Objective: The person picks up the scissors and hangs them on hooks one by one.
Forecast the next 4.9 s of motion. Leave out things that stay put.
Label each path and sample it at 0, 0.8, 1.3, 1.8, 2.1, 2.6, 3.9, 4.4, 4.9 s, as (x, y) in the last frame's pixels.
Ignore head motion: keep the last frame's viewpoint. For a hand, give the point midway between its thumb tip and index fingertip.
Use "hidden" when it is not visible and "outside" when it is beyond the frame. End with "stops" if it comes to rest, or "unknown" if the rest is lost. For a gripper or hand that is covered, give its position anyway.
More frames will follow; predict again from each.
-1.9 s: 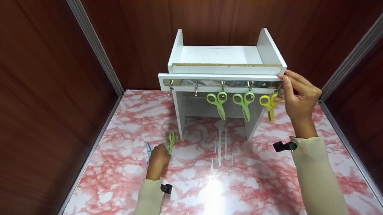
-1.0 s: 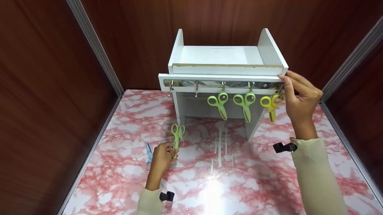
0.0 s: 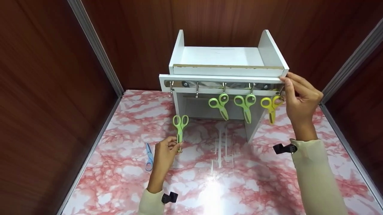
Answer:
light green scissors: (180, 131) (182, 126) (183, 123) (187, 118) (188, 116) (188, 115) (191, 112) stops
left hand: (185, 140) (188, 136) (189, 133) (192, 130) (193, 128) (194, 126) (196, 124) stops

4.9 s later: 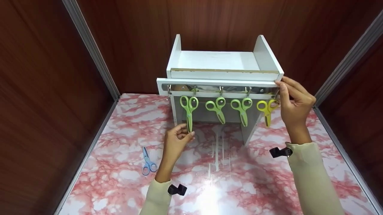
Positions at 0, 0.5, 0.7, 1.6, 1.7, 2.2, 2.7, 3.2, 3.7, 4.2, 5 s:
left hand: (195, 126) (199, 129) (198, 130) (191, 144) (191, 145) (186, 151) (183, 154) (178, 157) (170, 159) (164, 161) (160, 162)

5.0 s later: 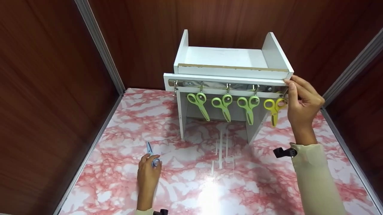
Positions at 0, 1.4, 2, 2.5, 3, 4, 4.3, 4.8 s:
left hand: (163, 157) (157, 163) (152, 163) (149, 158) (149, 159) (153, 159) (156, 162) (155, 162)

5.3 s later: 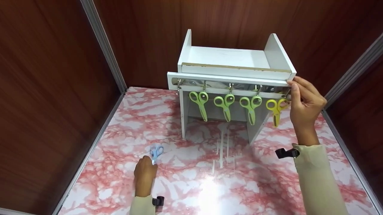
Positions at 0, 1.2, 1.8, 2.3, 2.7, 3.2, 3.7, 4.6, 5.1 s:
light blue scissors: (155, 156) (160, 137) (160, 135) (160, 129) (162, 124) (164, 122) (165, 120) (166, 115) (167, 112)
left hand: (155, 163) (162, 144) (163, 141) (164, 135) (164, 132) (165, 130) (167, 127) (169, 122) (170, 121)

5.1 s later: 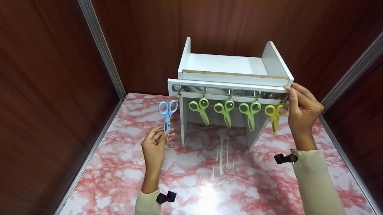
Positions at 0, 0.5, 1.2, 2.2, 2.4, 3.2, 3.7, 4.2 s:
light blue scissors: (168, 118) (167, 115) (169, 114) (172, 112) (173, 112) (174, 113) stops
left hand: (170, 127) (170, 124) (172, 122) (175, 121) (176, 120) (178, 120) stops

